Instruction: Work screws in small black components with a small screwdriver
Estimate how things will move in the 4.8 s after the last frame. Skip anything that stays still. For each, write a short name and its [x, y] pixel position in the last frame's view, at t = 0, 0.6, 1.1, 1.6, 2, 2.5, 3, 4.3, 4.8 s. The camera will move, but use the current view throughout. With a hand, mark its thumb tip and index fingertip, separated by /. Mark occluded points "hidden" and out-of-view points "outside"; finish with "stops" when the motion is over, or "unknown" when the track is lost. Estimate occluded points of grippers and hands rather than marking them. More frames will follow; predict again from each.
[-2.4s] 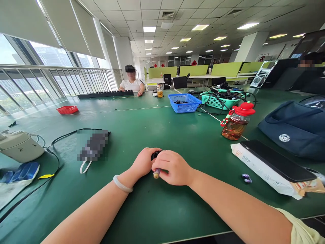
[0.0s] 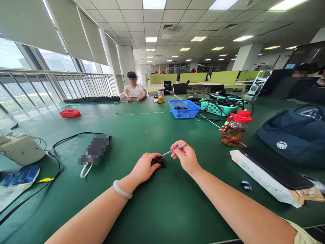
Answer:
right hand: [172, 146]/[173, 150] [171, 146]/[172, 149] [172, 146]/[173, 149] [167, 150]/[168, 154] [172, 143]/[173, 147] [170, 143]/[172, 147] [169, 146]/[172, 150] [173, 137]/[177, 142] [172, 138]/[175, 142]

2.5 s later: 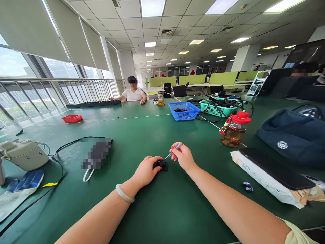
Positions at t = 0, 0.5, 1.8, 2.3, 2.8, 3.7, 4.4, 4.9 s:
right hand: [170, 145]/[173, 150] [170, 149]/[172, 153] [174, 139]/[177, 145] [172, 140]/[176, 145] [173, 142]/[177, 146] [172, 146]/[175, 149] stops

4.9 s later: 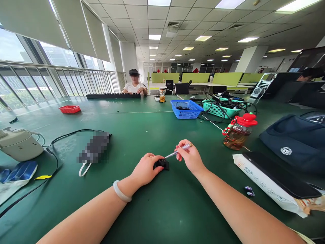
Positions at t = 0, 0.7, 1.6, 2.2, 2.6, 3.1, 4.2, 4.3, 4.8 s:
small silver screwdriver: [178, 151] [182, 152] [180, 154] [180, 156] [179, 159] [170, 178] [180, 154] [179, 153] [180, 157]
right hand: [174, 146]/[179, 149] [180, 143]/[184, 143] [174, 148]/[181, 154] [172, 150]/[182, 157] [170, 153]/[180, 161] [159, 171]/[170, 178] [173, 145]/[179, 157] [175, 143]/[180, 155] [182, 143]/[178, 159]

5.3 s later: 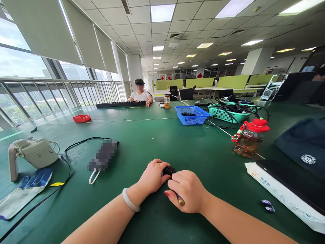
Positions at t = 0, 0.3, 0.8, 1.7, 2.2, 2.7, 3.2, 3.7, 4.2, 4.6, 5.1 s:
small silver screwdriver: [178, 195] [189, 165] [185, 180] [177, 199] [189, 164] [180, 189] [189, 165] [188, 166] [185, 174] [184, 179] [186, 174]
right hand: [169, 187]/[176, 193] [188, 151]/[186, 168] [178, 172]/[180, 182] [168, 192]/[174, 196] [187, 152]/[186, 167] [172, 183]/[177, 190] [188, 153]/[187, 168] [187, 152]/[186, 168] [180, 167]/[182, 179] [176, 175]/[181, 184] [178, 169]/[182, 181]

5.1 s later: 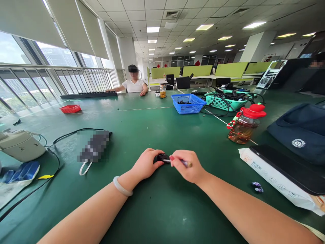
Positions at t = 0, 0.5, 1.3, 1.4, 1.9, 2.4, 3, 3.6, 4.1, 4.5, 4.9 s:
small silver screwdriver: [178, 162] [181, 154] [179, 166] [175, 177] [182, 144] [181, 142] [179, 145] [178, 146] [178, 146] [183, 144] [182, 144]
right hand: [170, 157]/[174, 169] [176, 144]/[177, 160] [169, 162]/[177, 171] [164, 173]/[173, 179] [177, 142]/[183, 144] [182, 135]/[182, 140] [180, 137]/[180, 142] [179, 137]/[182, 144] [181, 135]/[183, 145] [183, 134]/[185, 142] [181, 136]/[182, 143]

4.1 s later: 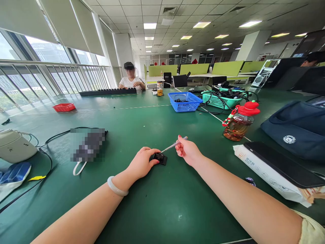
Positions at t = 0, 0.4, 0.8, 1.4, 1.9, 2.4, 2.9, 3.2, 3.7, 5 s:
right hand: [177, 133]/[179, 143] [179, 132]/[181, 140] [177, 134]/[178, 141] [177, 134]/[180, 141] [179, 133]/[182, 140] [179, 133]/[181, 140] [178, 134]/[180, 142] [174, 138]/[176, 144] [175, 136]/[176, 143] [171, 141]/[173, 148]

